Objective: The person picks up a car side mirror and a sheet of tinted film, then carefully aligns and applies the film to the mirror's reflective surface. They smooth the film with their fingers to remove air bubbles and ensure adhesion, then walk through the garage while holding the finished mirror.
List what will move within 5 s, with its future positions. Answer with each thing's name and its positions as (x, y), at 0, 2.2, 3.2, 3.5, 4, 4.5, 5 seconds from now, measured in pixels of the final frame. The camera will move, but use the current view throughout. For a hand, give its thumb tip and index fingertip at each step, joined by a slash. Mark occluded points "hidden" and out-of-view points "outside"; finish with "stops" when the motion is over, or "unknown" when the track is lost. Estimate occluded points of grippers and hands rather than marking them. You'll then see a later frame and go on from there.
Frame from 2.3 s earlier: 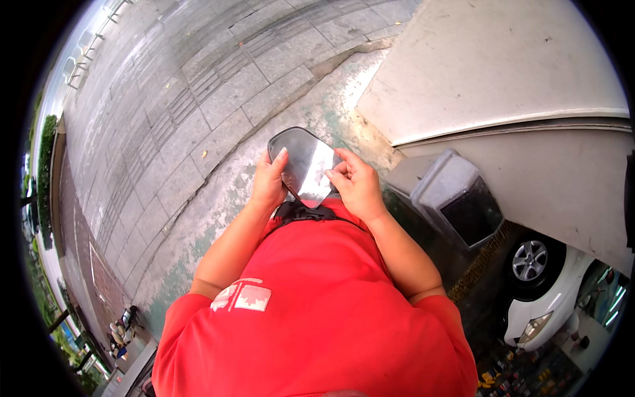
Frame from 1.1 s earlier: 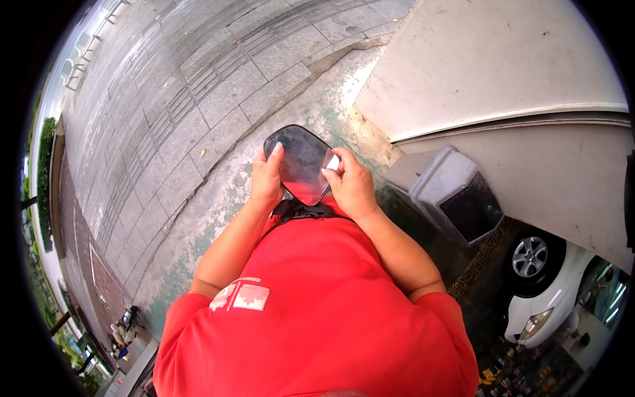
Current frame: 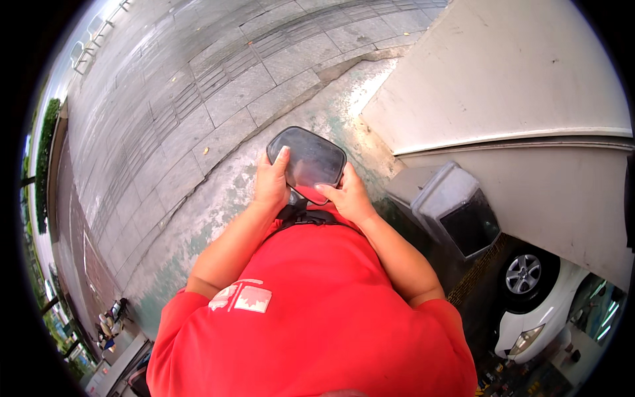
black-rimmed car side mirror glass: (308, 164) (234, 243) (258, 366) (273, 377) (274, 392) (273, 394) outside
left hand: (286, 148)/(286, 141) (239, 268)/(232, 260) (278, 378)/(267, 371) (293, 385)/(282, 378) (289, 396)/(285, 392) (287, 396)/(285, 395) outside
right hand: (319, 187)/(327, 166) (234, 221)/(231, 214) (239, 357)/(237, 355) (255, 372)/(252, 372) (258, 389)/(255, 389) (262, 392)/(257, 392) (262, 396)/(258, 396)

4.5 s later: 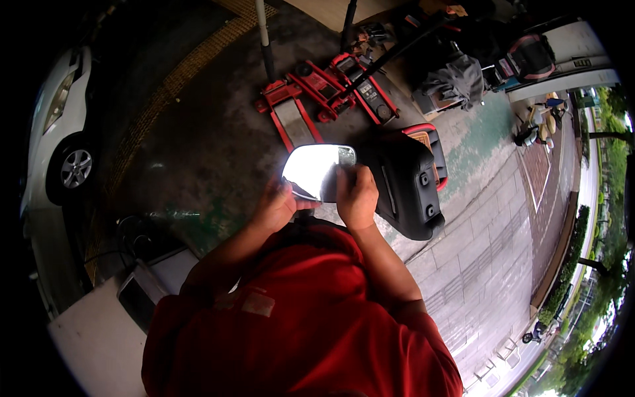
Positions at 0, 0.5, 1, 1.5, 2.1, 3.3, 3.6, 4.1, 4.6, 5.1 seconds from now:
black-rimmed car side mirror glass: (319, 173) (326, 165) (324, 160) (320, 157) (319, 154) (190, 132) (156, 114) (148, 66) outside outside
left hand: (287, 181)/(297, 162) (291, 179)/(301, 152) (307, 177)/(289, 149) (293, 165)/(287, 147) (294, 164)/(286, 146) (169, 148)/(166, 139) (138, 130)/(138, 121) (132, 80)/(132, 75) (164, 5)/(171, 2) outside
right hand: (343, 172)/(351, 173) (346, 161)/(356, 157) (343, 157)/(352, 154) (341, 152)/(350, 150) (341, 150)/(349, 147) (217, 120)/(221, 111) (174, 92)/(176, 100) (166, 42)/(168, 55) outside outside

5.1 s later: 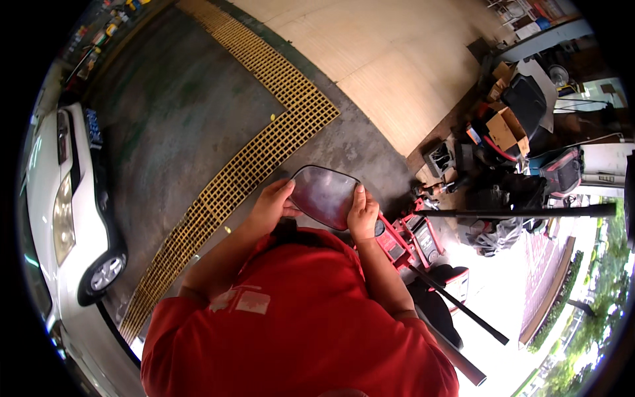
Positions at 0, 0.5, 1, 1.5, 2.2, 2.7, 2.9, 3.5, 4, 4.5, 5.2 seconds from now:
black-rimmed car side mirror glass: (324, 197) (337, 93) (375, 13) outside outside outside outside outside outside outside outside
left hand: (289, 182)/(299, 183) (328, 73)/(319, 80) (363, 2)/(355, 6) outside outside outside outside outside outside outside outside
right hand: (361, 186)/(354, 196) (364, 83)/(360, 93) (389, 8)/(389, 18) outside outside outside outside outside outside outside outside

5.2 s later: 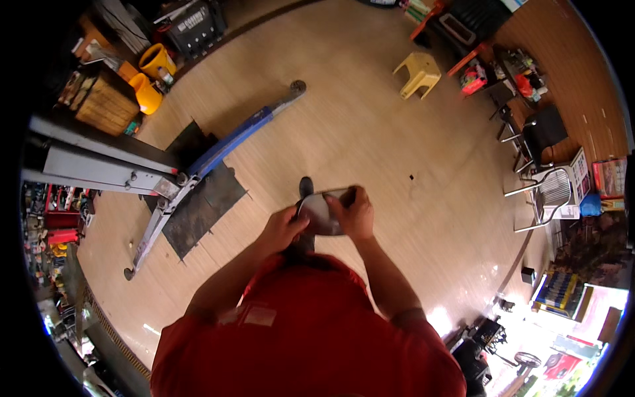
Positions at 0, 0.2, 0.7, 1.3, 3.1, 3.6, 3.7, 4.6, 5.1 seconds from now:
black-rimmed car side mirror glass: (326, 212) (340, 150) (373, 50) outside outside outside outside outside outside
left hand: (307, 219)/(302, 223) (319, 150)/(315, 157) (358, 54)/(352, 57) outside outside outside outside outside outside
right hand: (329, 198)/(350, 191) (351, 135)/(364, 139) (358, 35)/(372, 28) outside outside outside outside outside outside

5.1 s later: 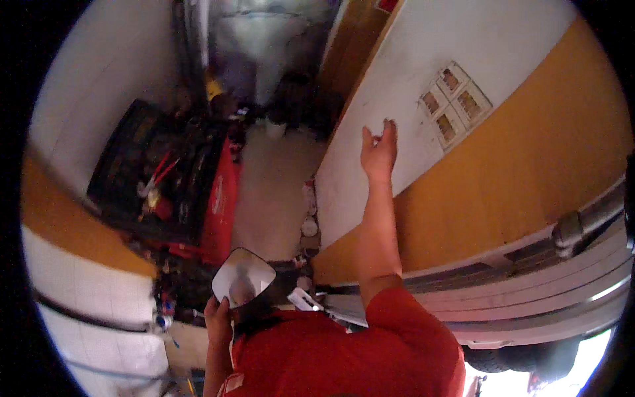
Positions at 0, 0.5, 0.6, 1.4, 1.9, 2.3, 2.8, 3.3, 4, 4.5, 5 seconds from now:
black-rimmed car side mirror glass: (243, 278) (237, 174) (244, 161) (290, 88) (314, 70) (333, 66) (347, 77) (371, 86) (417, 118) stops
left hand: (225, 298)/(225, 298) (216, 181)/(219, 183) (222, 167)/(224, 170) (280, 89)/(275, 88) (302, 67)/(302, 68) (324, 58)/(325, 61) (341, 70)/(342, 73) (367, 78)/(367, 82) (400, 46)/(401, 39) stops
right hand: (364, 131)/(386, 122) (409, 87)/(437, 83) (401, 95)/(425, 95) (298, 95)/(300, 97) (321, 73)/(320, 76) (337, 73)/(335, 76) (351, 81)/(351, 82) (372, 89)/(372, 90) (414, 118)/(414, 119) stops

